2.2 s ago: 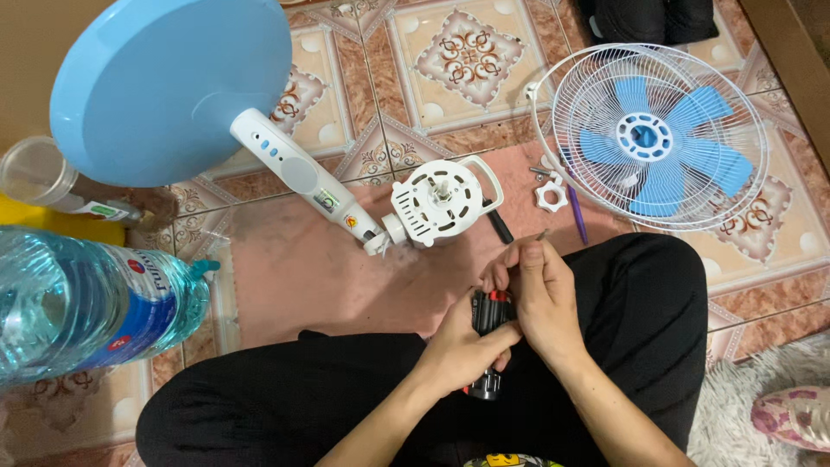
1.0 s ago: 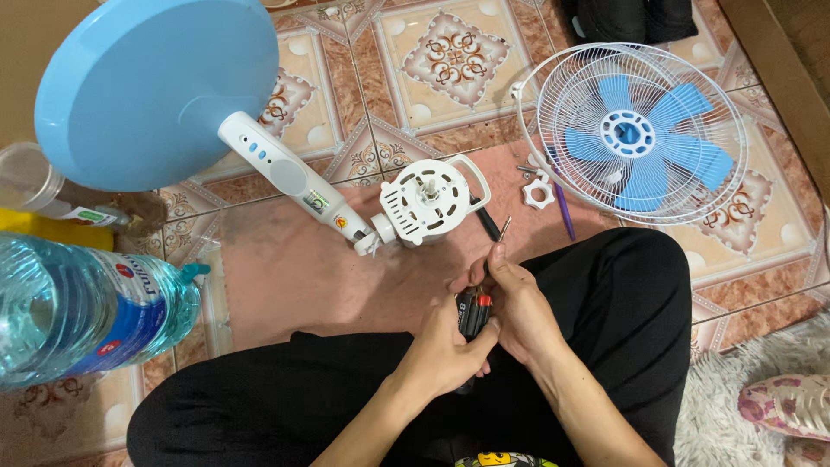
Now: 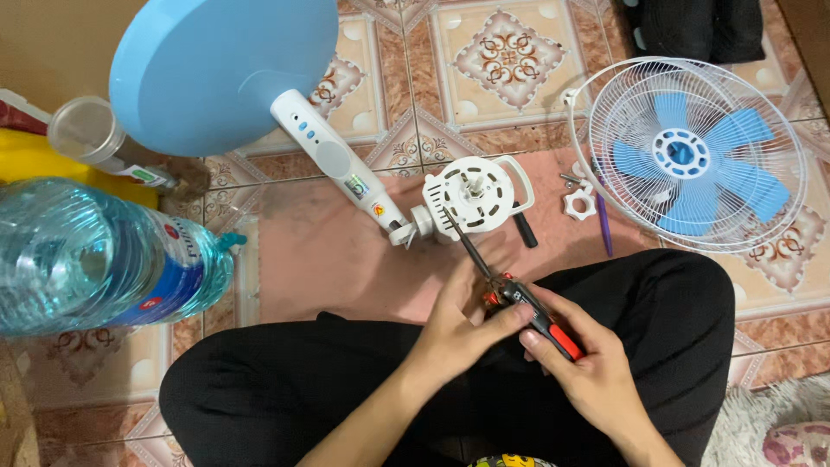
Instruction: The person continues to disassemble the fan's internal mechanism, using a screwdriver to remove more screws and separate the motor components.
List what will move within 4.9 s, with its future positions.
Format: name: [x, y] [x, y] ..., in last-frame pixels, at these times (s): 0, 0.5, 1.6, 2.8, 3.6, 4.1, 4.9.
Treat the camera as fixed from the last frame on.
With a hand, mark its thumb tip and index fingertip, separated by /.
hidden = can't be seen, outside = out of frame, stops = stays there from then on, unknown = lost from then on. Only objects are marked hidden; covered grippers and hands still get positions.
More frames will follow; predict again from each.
black and red multi-bit screwdriver: [529, 314] [525, 319] [600, 292] [538, 139] [511, 149] [511, 157] [526, 162]
left hand: [528, 320]/[508, 257] [521, 306]/[503, 282] [533, 250]/[577, 244] [428, 225]/[432, 181] [461, 253]/[455, 195] [472, 249]/[451, 193] [469, 246]/[451, 185]
right hand: [526, 344]/[529, 295] [526, 340]/[525, 298] [551, 328]/[569, 227] [478, 163]/[491, 129] [457, 164]/[464, 151] [453, 150]/[474, 160] [473, 149]/[497, 162]

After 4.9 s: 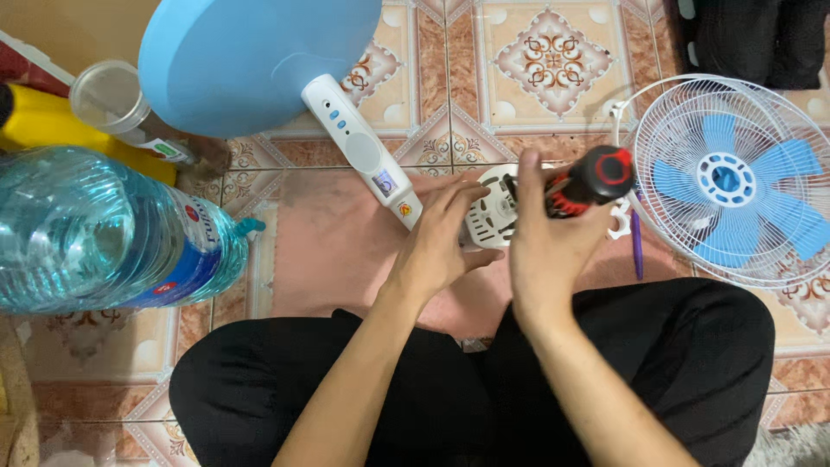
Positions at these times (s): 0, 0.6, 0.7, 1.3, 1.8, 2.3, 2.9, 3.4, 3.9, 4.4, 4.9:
black and red multi-bit screwdriver: [584, 184] [555, 188] [560, 190] [551, 177] [575, 176] [555, 189] [543, 185] [533, 182] [535, 174] [541, 180] [563, 162]
white fan motor head on blue-based stand: [498, 208] [495, 209] [494, 209] [517, 216] [512, 211] [539, 207] [494, 187] [507, 181] [500, 186] [489, 177] [487, 178]
left hand: [501, 262]/[489, 196] [501, 258]/[487, 192] [499, 259]/[488, 193] [551, 246]/[538, 180] [561, 237]/[533, 177] [562, 228]/[534, 223] [539, 227]/[506, 226] [557, 206]/[542, 196] [539, 215]/[533, 166] [502, 214]/[514, 159] [505, 206]/[508, 183]
right hand: [527, 164]/[551, 180] [494, 200]/[514, 195] [492, 217]/[513, 203] [504, 220]/[533, 168] [522, 205]/[549, 167] [519, 240]/[556, 172] [584, 273]/[554, 233] [570, 217]/[564, 220] [533, 186]/[544, 170] [598, 174]/[574, 201] [528, 125]/[570, 120]

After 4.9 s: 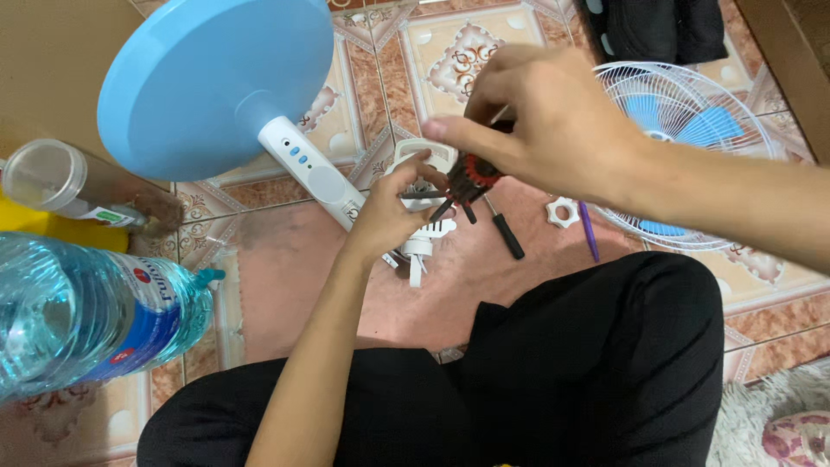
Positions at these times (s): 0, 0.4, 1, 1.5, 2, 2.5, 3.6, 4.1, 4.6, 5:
black and red multi-bit screwdriver: [477, 169] [457, 182] [471, 172] [471, 190] [480, 189] [470, 163] [475, 176] [467, 168] [466, 176] [466, 175]
left hand: [449, 214]/[447, 193] [438, 210]/[444, 168] [437, 205]/[418, 150] [439, 209]/[428, 158] [444, 205]/[454, 159] [419, 221]/[415, 178] [452, 240]/[405, 183] stops
right hand: [435, 141]/[478, 129] [421, 148]/[479, 118] [495, 180]/[476, 171] [506, 212]/[442, 194] [520, 196]/[502, 217] [486, 199]/[470, 132] [541, 160]/[466, 164] [496, 189]/[459, 186] [495, 197]/[452, 159] [513, 170]/[451, 177]

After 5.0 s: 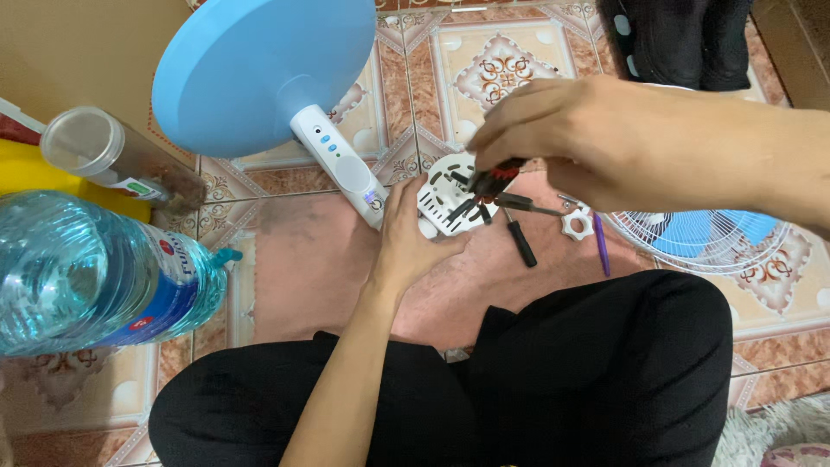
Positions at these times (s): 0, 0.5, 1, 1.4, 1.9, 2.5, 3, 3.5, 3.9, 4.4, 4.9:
black and red multi-bit screwdriver: [497, 175] [504, 157] [510, 154] [498, 177] [502, 169] [506, 173] [516, 180] [398, 230] [410, 313] [413, 300] [419, 287]
left hand: [467, 241]/[426, 181] [466, 242]/[426, 181] [467, 242]/[426, 181] [464, 239]/[425, 179] [468, 242]/[427, 180] [466, 242]/[427, 180] [467, 244]/[421, 178] [209, 233]/[212, 220] [402, 296]/[363, 223] [400, 254]/[421, 231] [451, 292]/[434, 261]
right hand: [544, 174]/[482, 175] [488, 179]/[537, 146] [495, 168]/[504, 120] [508, 213]/[489, 174] [542, 189]/[489, 176] [512, 206]/[469, 154] [501, 177]/[516, 154] [413, 225]/[395, 243] [436, 300]/[401, 310] [438, 335]/[420, 278] [433, 289]/[428, 261]

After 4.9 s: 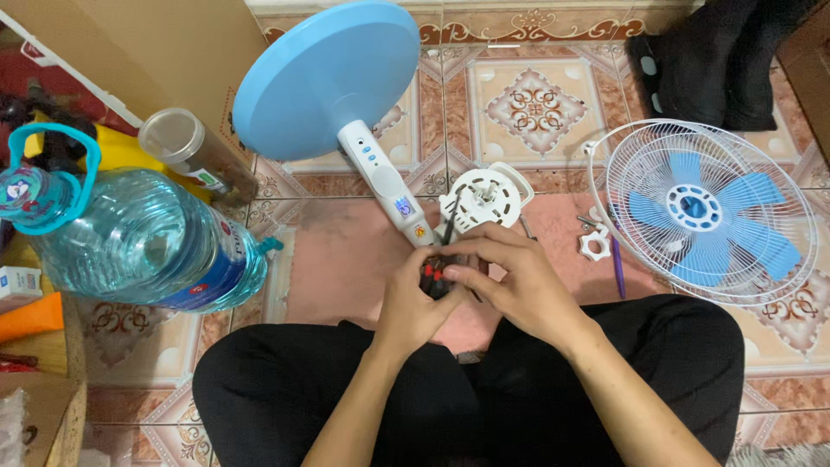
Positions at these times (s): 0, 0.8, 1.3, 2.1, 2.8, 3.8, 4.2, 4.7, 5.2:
black and red multi-bit screwdriver: [437, 275] [433, 280] [451, 277] [427, 274] hidden [312, 266] stops
left hand: [466, 290]/[453, 262] [467, 276]/[429, 231] [471, 285]/[445, 227] [440, 279]/[406, 230] [394, 225]/[366, 229] [391, 238]/[398, 215] [510, 257]/[507, 220] [495, 243]/[479, 200] [490, 256]/[469, 201]
right hand: [449, 279]/[447, 254] [477, 259]/[465, 266] [451, 266]/[454, 248] [439, 289]/[434, 266] [243, 337]/[217, 318] [206, 335]/[181, 332] [541, 253]/[543, 225] [533, 238]/[532, 225] [506, 220]/[502, 216]

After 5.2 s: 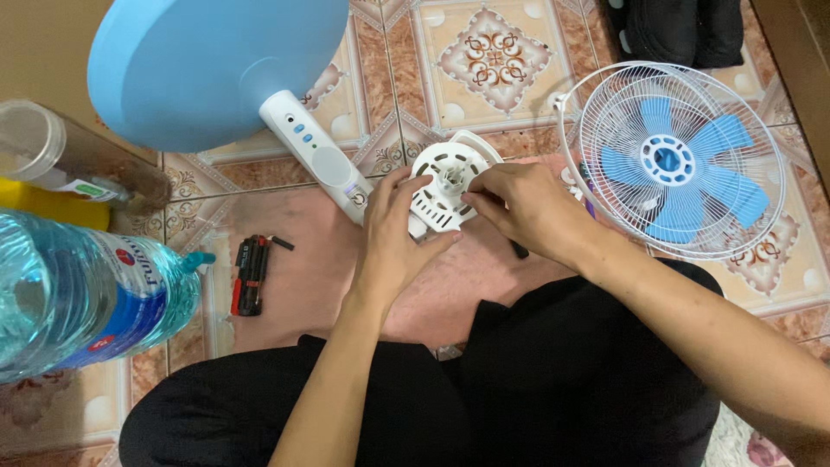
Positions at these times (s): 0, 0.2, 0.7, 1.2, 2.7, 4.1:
left hand: [459, 245]/[429, 183] [461, 242]/[440, 200] [455, 240]/[448, 209] stops
right hand: [474, 203]/[470, 199] [471, 208]/[471, 203] [465, 203]/[480, 205] [461, 201]/[482, 205] [461, 199]/[483, 206] [456, 209]/[450, 213]

